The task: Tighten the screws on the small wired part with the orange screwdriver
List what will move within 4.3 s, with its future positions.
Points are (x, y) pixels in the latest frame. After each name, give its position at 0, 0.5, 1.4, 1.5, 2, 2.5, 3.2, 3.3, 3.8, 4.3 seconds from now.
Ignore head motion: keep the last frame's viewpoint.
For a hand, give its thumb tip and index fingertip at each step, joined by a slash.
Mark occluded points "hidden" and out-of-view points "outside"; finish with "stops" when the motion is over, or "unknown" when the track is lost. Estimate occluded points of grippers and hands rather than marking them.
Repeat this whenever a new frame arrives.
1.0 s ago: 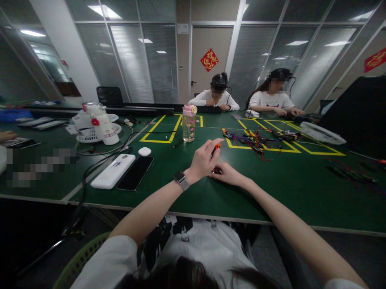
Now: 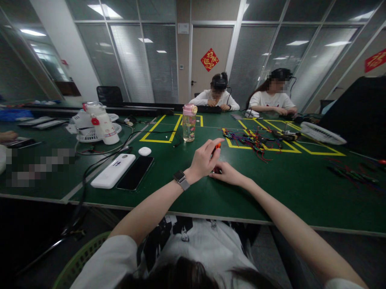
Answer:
left hand: (219, 149)/(224, 141) (219, 150)/(225, 141) (219, 150)/(225, 141) (220, 149)/(225, 141) (215, 146)/(222, 139) (216, 146)/(221, 141) (213, 145)/(220, 138) (212, 145)/(221, 137) (211, 145)/(219, 140) (216, 147)/(221, 140)

